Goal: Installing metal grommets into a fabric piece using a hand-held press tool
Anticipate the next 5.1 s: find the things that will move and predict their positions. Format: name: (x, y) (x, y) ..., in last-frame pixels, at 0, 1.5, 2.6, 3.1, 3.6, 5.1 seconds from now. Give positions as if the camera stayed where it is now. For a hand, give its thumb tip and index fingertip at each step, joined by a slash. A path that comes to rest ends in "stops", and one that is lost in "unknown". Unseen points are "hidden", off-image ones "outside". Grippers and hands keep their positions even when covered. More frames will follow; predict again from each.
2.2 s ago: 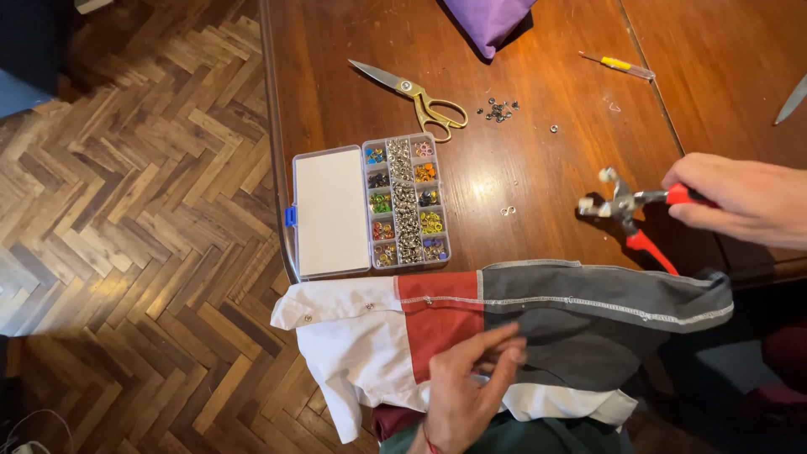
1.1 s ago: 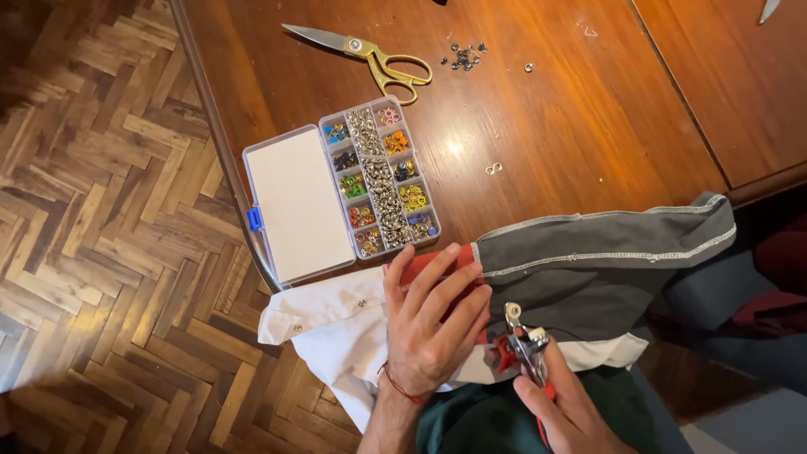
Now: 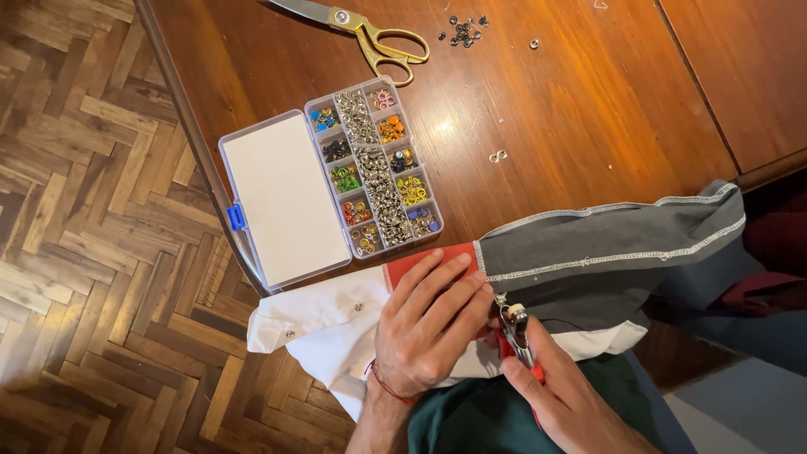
red-handled press pliers: (517, 340) (513, 325) (506, 320) (511, 322) (514, 319) (514, 300)
white, red and grey fabric: (498, 296) (488, 291) (471, 302) stops
left hand: (485, 299)/(490, 293) (480, 289)/(484, 292) (521, 419)/(523, 344) (526, 406)/(494, 398) (538, 385)/(539, 371) (549, 381)/(540, 352)
right hand: (507, 350)/(488, 341) (494, 332)/(499, 336) (503, 330)/(491, 357) (505, 323)/(489, 348) (478, 333)/(491, 337) (491, 308)/(534, 335)

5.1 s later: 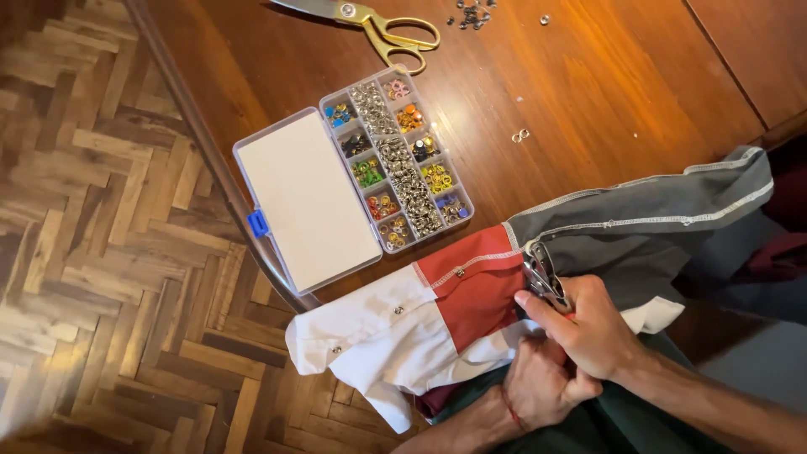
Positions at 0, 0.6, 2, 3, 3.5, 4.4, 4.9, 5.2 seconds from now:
red-handled press pliers: (547, 288) (545, 305) (750, 83) (711, 56) stops
white, red and grey fabric: (504, 288) (504, 288) (540, 289) (545, 280) (531, 285) (523, 281) (518, 286) (513, 288)
left hand: (592, 367)/(578, 338) (578, 364)/(531, 361) (494, 227)/(498, 249) (442, 280)/(454, 256) (368, 294)/(381, 303) (285, 323)/(279, 304) (234, 330)/(225, 313) (267, 321)/(243, 293)
right hand: (523, 298)/(572, 321) (528, 335)/(513, 322) (690, 100)/(704, 56) (587, 202)/(581, 216) (616, 171)/(601, 180) (628, 131)/(624, 135) (659, 140)/(648, 144) (684, 159)/(670, 144)

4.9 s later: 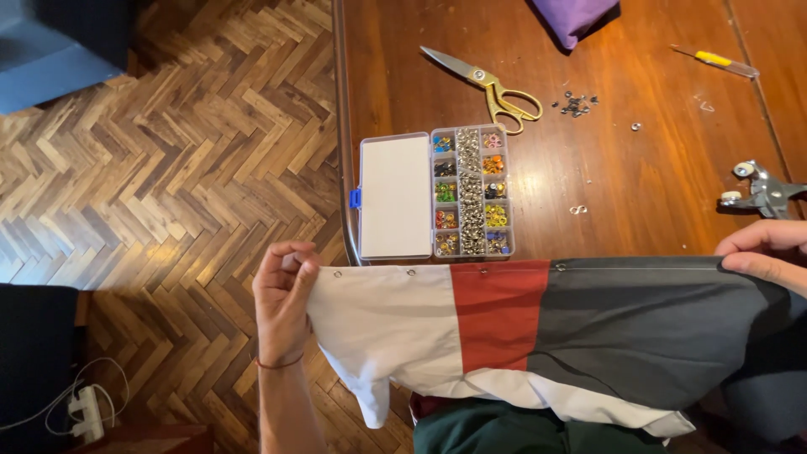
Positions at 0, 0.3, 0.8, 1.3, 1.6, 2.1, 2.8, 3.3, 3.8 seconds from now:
red-handled press pliers: (772, 194) (772, 194) (772, 194) (772, 194) (792, 194) (594, 344) (526, 328) (524, 339) (537, 339)
white, red and grey fabric: (536, 330) (530, 330) (524, 332) (534, 308) stops
left hand: (313, 262)/(311, 249) (333, 269)/(325, 243) (325, 279)/(323, 278) (332, 285)/(340, 290) (465, 302)/(480, 316) (575, 350)/(610, 296) (542, 349)/(514, 323) (527, 349)/(527, 338) (539, 348)/(533, 338)
right hand: (725, 261)/(714, 261) (744, 285)/(734, 267) (725, 259)/(707, 267) (787, 218)/(796, 169) outside (607, 337)/(596, 319) (586, 212)/(588, 205) (601, 208)/(601, 209) (596, 221)/(585, 203)

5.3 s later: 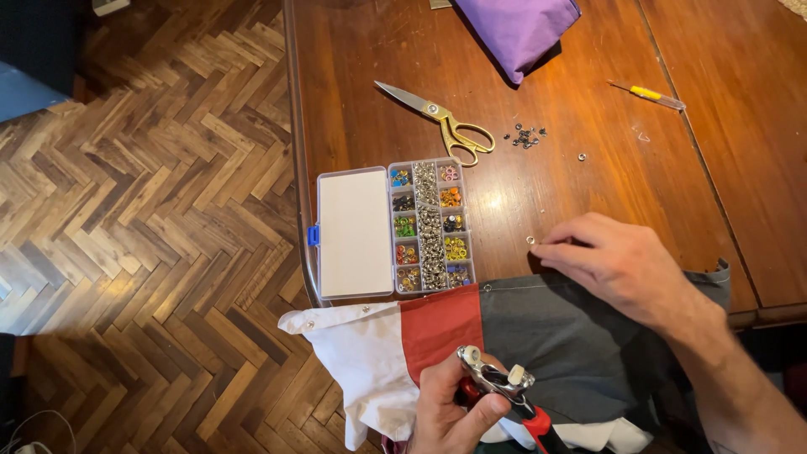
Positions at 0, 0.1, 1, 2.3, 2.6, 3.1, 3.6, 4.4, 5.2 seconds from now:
red-handled press pliers: (507, 392) (511, 394) (541, 405) (561, 434) (555, 432) (557, 435) (505, 421) (430, 413) (447, 414)
small metal ring: (535, 248) (539, 241) (733, 302) (561, 396) (550, 387) hidden hidden hidden hidden
left hand: (508, 396)/(506, 379) (513, 399)/(510, 381) (548, 411)/(542, 390) outside/(571, 440) (559, 449)/(574, 430) outside/(557, 446) (503, 444)/(520, 426) (421, 435)/(448, 419) (457, 433)/(447, 399)
right hand: (551, 263)/(539, 252) (566, 261)/(540, 242) (733, 319)/(730, 312) (577, 412)/(569, 396) (565, 402)/(559, 390) (553, 401)/(533, 384) (495, 346)/(475, 331) (428, 254)/(432, 253) (431, 253)/(438, 256)

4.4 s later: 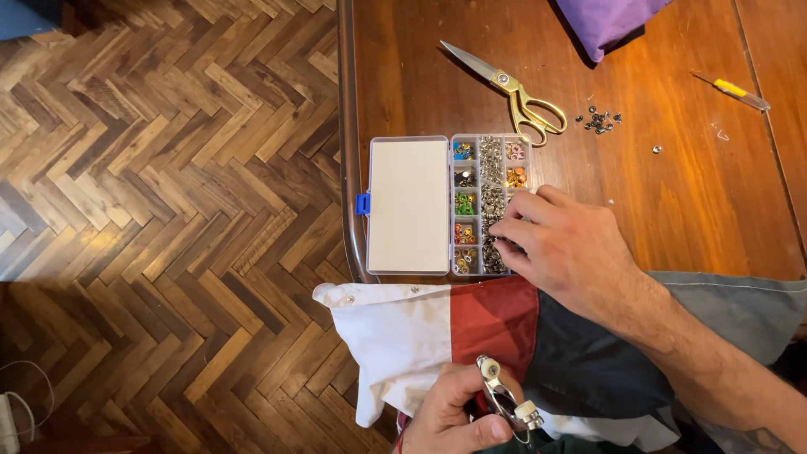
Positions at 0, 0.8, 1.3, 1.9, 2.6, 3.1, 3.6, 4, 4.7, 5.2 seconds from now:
red-handled press pliers: (507, 404) (531, 407) (526, 395) (544, 397) (552, 397) (573, 395) (605, 387) (603, 375) (612, 381) (605, 373)
silver snap piece: hidden hidden (517, 234) (591, 408) (613, 419) (626, 401) (653, 396) (648, 373) (652, 377) (656, 370)
left hand: (509, 427)/(522, 410) (552, 429)/(525, 390) (547, 413)/(517, 382) (537, 401)/(552, 387) (552, 411)/(568, 410) (569, 406)/(587, 403) (587, 407)/(612, 399) (599, 393)/(607, 377) (608, 391)/(630, 394) (604, 391)/(616, 379)
right hand: (496, 235)/(499, 234) (497, 234)/(506, 238) (524, 238)/(520, 234) (584, 408)/(602, 406) (604, 417)/(631, 398) (625, 399)/(598, 377) (650, 395)/(636, 390) (616, 385)/(606, 350) (648, 373)/(631, 378) (631, 369)/(613, 360)

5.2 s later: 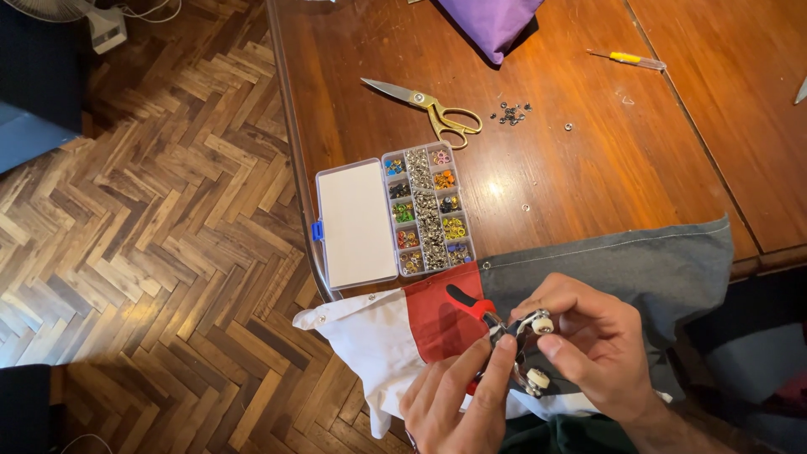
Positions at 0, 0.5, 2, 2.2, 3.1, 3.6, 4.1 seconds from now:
red-handled press pliers: (502, 338) (505, 336) (594, 374) (610, 375) (603, 378) (600, 363) (598, 372)
white, red and grey fabric: (502, 303) (502, 303) (502, 303) (502, 303) (530, 333) (534, 318) (523, 331)
left hand: (502, 354)/(511, 341) (508, 356)/(510, 340) (579, 368)/(574, 341) (542, 315)/(529, 295) (565, 308)/(565, 312) (544, 266)/(536, 234) (561, 298)/(563, 304)
right hand: (540, 332)/(525, 327) (540, 331)/(535, 333) (595, 422)/(562, 345) (606, 420)/(577, 361) (599, 405)/(614, 361) (602, 391)/(609, 345) (593, 404)/(612, 356)

